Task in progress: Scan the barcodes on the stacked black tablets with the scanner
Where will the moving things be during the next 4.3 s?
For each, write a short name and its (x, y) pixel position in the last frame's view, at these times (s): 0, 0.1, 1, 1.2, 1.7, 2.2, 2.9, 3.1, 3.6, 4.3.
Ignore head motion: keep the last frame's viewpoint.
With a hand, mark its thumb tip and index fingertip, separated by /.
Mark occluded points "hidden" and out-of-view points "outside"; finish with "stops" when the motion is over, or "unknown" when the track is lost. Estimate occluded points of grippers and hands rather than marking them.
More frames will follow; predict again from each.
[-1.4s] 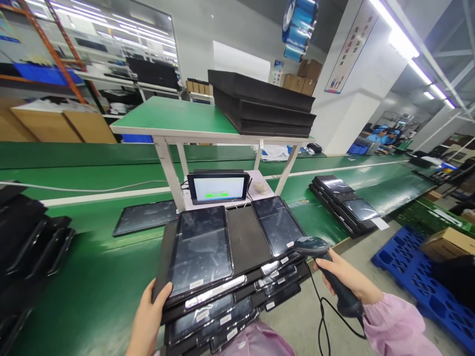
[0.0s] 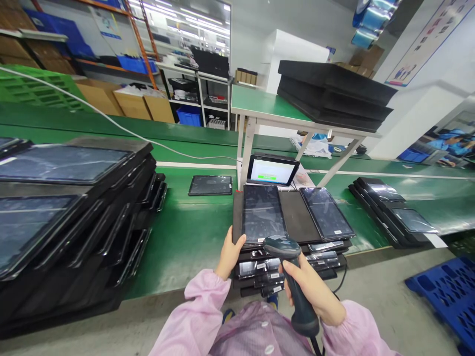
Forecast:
black handheld barcode scanner: (293, 277) (293, 278) (312, 287) (347, 281) (375, 279) (363, 288) (296, 305) (295, 307) (309, 321) (360, 306)
right hand: (283, 259)/(287, 260) (283, 260)/(286, 261) (304, 274)/(304, 261) (334, 268)/(334, 260) (363, 266)/(359, 259) (352, 275)/(350, 275) (284, 291)/(284, 274) (284, 294)/(285, 275) (297, 305)/(299, 286) (349, 292)/(349, 287)

